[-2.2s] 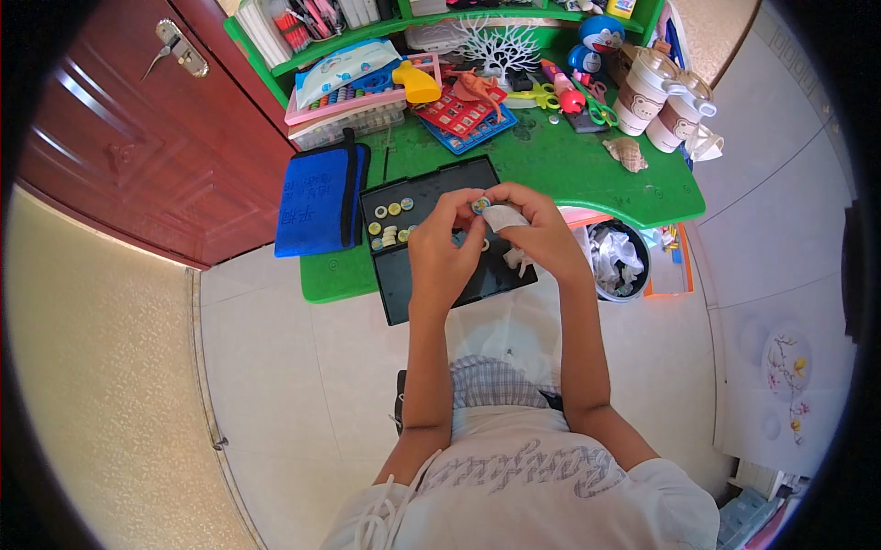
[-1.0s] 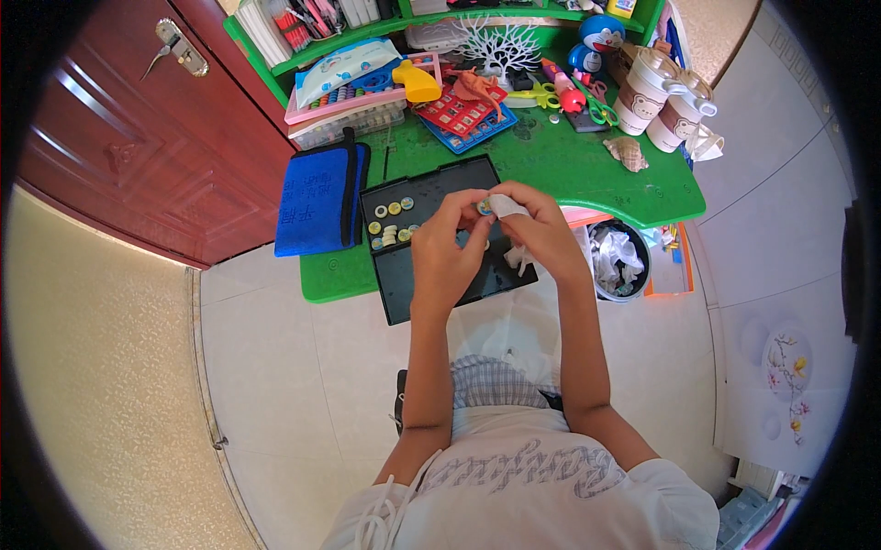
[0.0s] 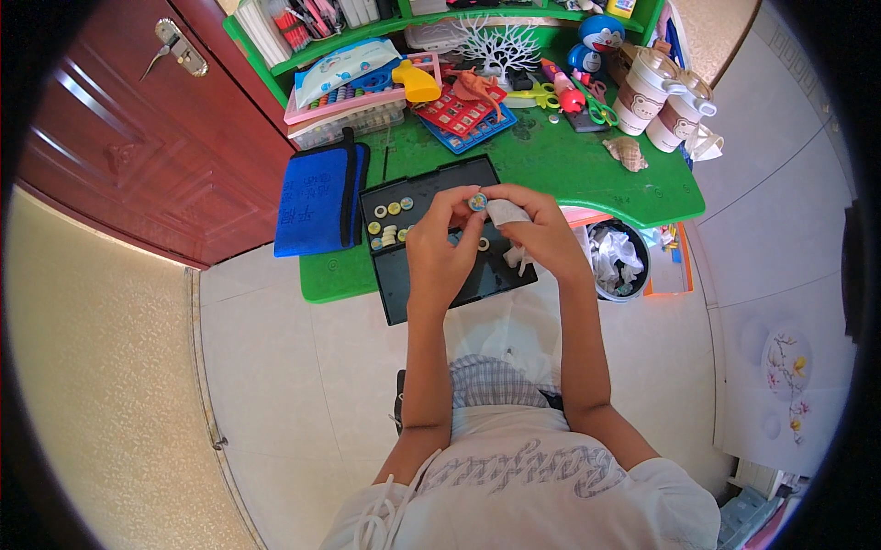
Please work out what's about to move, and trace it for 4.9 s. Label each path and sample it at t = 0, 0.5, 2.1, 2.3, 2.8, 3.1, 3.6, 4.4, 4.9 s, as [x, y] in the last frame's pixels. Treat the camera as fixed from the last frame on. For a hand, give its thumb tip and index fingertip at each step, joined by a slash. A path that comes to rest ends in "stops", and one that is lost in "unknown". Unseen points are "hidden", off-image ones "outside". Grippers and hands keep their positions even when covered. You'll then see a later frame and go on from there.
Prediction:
right hand: [502, 232]/[481, 201] [499, 229]/[481, 200] [495, 215]/[482, 203] [496, 221]/[481, 202] [499, 228]/[478, 201] [496, 229]/[478, 199] [499, 228]/[478, 203] [503, 218]/[484, 197] [512, 237]/[486, 206]

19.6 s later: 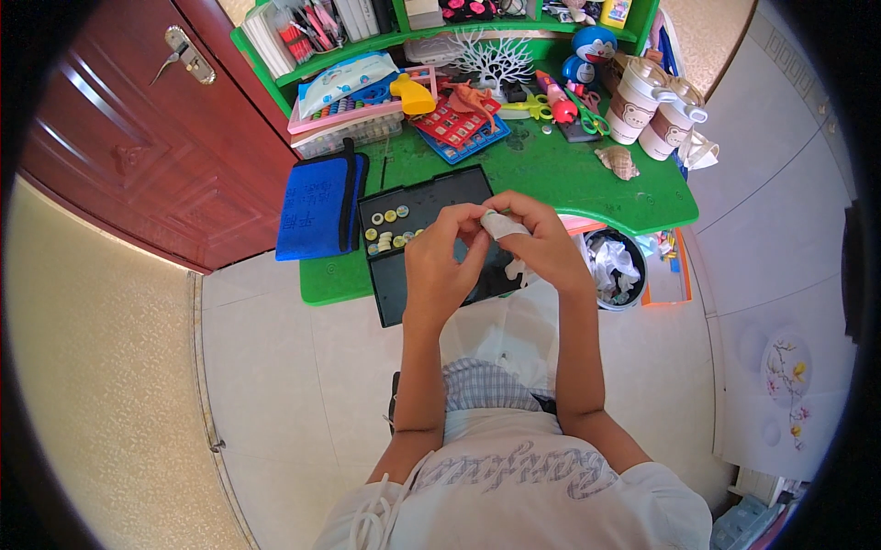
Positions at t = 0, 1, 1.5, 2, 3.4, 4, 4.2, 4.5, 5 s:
right hand: [488, 232]/[484, 219] [489, 232]/[482, 216] [493, 220]/[484, 222] [490, 233]/[484, 215] [493, 222]/[489, 221] [491, 218]/[486, 220] [493, 214]/[487, 217] [493, 216]/[487, 219] [490, 231]/[485, 216]

